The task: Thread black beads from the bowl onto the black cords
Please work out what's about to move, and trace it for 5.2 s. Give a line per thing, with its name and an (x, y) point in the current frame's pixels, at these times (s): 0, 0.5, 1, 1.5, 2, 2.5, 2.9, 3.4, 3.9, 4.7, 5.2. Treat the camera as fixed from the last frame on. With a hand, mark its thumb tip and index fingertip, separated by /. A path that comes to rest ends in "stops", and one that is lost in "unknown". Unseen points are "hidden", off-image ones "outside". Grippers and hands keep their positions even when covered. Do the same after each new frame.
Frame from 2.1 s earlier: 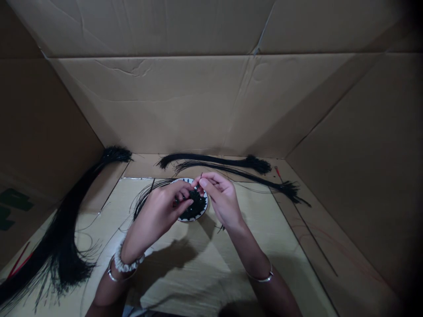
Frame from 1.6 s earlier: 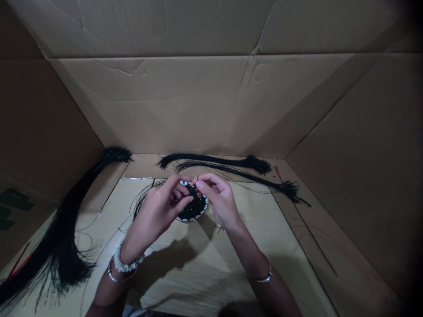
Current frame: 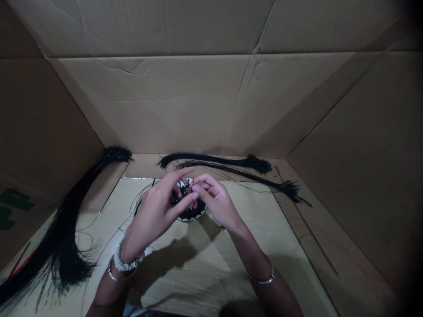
left hand: (195, 194)/(194, 169) (188, 188)/(192, 184) (186, 186)/(188, 186) (188, 188)/(191, 178) (187, 189)/(194, 177) (192, 193)/(198, 174) (187, 184)/(192, 178) (187, 187)/(188, 190) (188, 188)/(188, 193) (189, 190)/(191, 190) (190, 190)/(193, 188)
right hand: (192, 185)/(192, 186) (190, 187)/(188, 189) (187, 189)/(186, 189) (190, 188)/(189, 188) (193, 185)/(192, 186) (195, 183)/(194, 184) (192, 187)/(192, 189) (187, 193)/(187, 194) (186, 194)/(184, 199) (187, 191)/(186, 196) (192, 187)/(191, 196)

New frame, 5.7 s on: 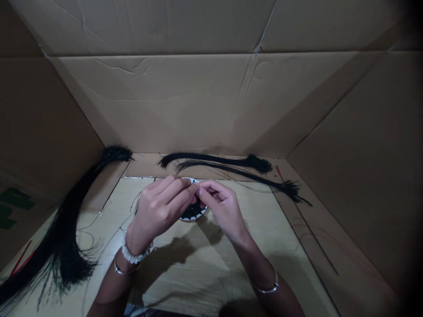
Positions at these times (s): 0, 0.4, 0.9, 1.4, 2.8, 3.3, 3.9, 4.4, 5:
single black cord with beads: (198, 188) (198, 187) (200, 185) (202, 183) (195, 192) (194, 194) (194, 196) (194, 201) (191, 190)
left hand: (192, 193)/(197, 189) (194, 190)/(197, 187) (195, 191)/(198, 191) (198, 194)/(204, 185) (194, 193)/(195, 193) (193, 195)/(195, 194) (192, 197)/(194, 196) (192, 201)/(191, 199) (183, 187)/(188, 182)
right hand: (195, 186)/(194, 194) (195, 186)/(192, 190) (198, 186)/(194, 187) (201, 183)/(197, 184) (197, 195)/(189, 194) (197, 196)/(190, 196) (196, 199)/(188, 197) (196, 204)/(189, 204) (199, 193)/(194, 192)

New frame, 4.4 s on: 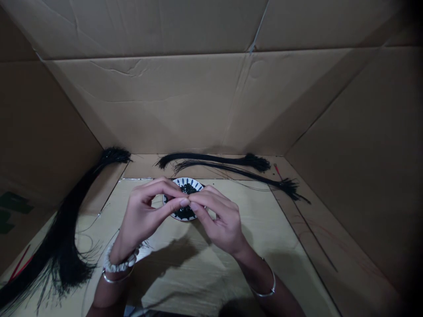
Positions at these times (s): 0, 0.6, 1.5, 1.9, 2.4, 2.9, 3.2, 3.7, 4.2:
single black cord with beads: (190, 201) (186, 190) (203, 181) (194, 178) (185, 191) (194, 193) (200, 198) (218, 189) (221, 186)
left hand: (187, 201)/(186, 199) (178, 187)/(183, 182) (182, 190)/(182, 201) (172, 185)/(172, 197) (172, 194)/(169, 207) (168, 198)/(168, 210) (170, 201)/(171, 208) (162, 185)/(160, 188) (147, 182)/(144, 187)
right hand: (191, 203)/(184, 204) (194, 193)/(189, 192) (226, 162)/(223, 162) (211, 166)/(203, 153) (175, 191)/(175, 191) (216, 188)/(215, 189) (226, 191)/(225, 194) (274, 191)/(271, 193) (299, 193)/(293, 191)

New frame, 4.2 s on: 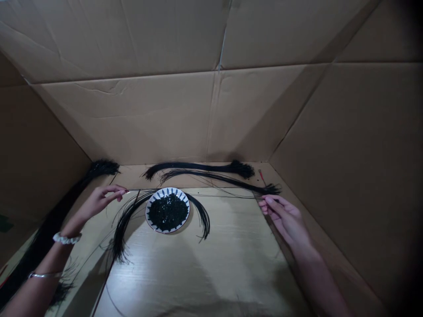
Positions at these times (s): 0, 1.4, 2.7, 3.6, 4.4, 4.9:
single black cord with beads: (196, 195) (215, 179) hidden hidden hidden hidden
bunch of beaded black cords: hidden hidden (267, 188) (230, 186) (206, 187) (198, 190)
left hand: (125, 193)/(123, 198) (168, 172)/(168, 167) (272, 198)/(268, 197) (233, 186)/(232, 201) (207, 191)/(203, 212) (196, 195)/(194, 215)
right hand: (266, 199)/(264, 197) (276, 194)/(274, 196) (272, 190)/(268, 191) (234, 177)/(229, 181) (203, 187)/(192, 189) (195, 188)/(195, 187)

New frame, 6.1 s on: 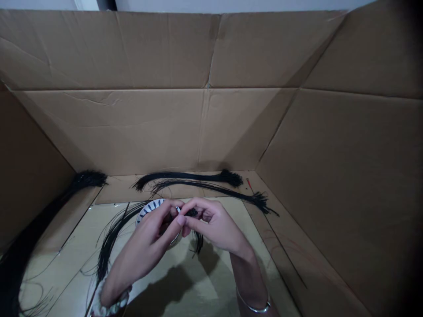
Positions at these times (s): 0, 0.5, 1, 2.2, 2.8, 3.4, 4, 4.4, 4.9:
bunch of beaded black cords: (185, 216) (188, 226) (156, 227) (154, 230) (156, 230) (157, 229) (157, 229) (161, 225) (163, 207)
small bunch of beaded black cords: hidden hidden hidden hidden hidden hidden (256, 197) (235, 195) (169, 186)
left hand: (182, 218)/(189, 208) (180, 227)/(184, 228) (146, 229)/(154, 238) (145, 229)/(152, 238) (148, 231)/(154, 240) (148, 229)/(155, 239) (146, 230)/(153, 240) (152, 226)/(160, 226) (154, 210)/(159, 210)
right hand: (178, 219)/(181, 218) (183, 229)/(182, 229) (243, 181)/(235, 179) (248, 193)/(249, 194) (250, 191)/(250, 188) (248, 199)/(249, 195) (250, 191)/(251, 195) (226, 190)/(223, 191) (171, 193)/(175, 188)

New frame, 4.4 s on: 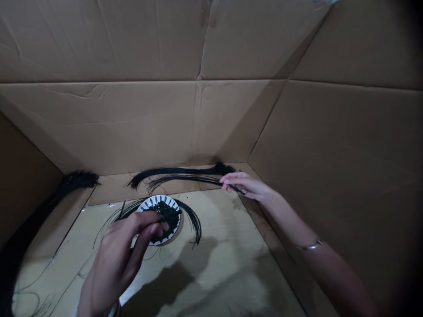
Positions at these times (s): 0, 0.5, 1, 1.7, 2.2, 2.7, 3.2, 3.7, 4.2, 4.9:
bunch of beaded black cords: (163, 221) (163, 203) (161, 197) (161, 195) (146, 190) (150, 191) (156, 189) (135, 197) (107, 197) (112, 200)
small bunch of beaded black cords: (231, 186) (168, 181) (147, 189) (141, 190) (161, 185) hidden hidden hidden hidden hidden
left hand: (153, 223)/(161, 223) (154, 207)/(159, 207) (153, 201)/(159, 199) (152, 201)/(154, 195) (145, 193)/(147, 193) (149, 198)/(149, 198) (156, 196)/(155, 192) (136, 197)/(140, 202) (113, 197)/(121, 209) (120, 200)/(124, 209)
right hand: (222, 182)/(219, 183) (171, 189)/(174, 183) (151, 201)/(152, 193) (150, 203)/(148, 209) (161, 198)/(158, 197) (150, 205)/(153, 202) (153, 202)/(153, 208) (178, 191)/(170, 187) (249, 184)/(250, 187) (246, 185)/(244, 185)

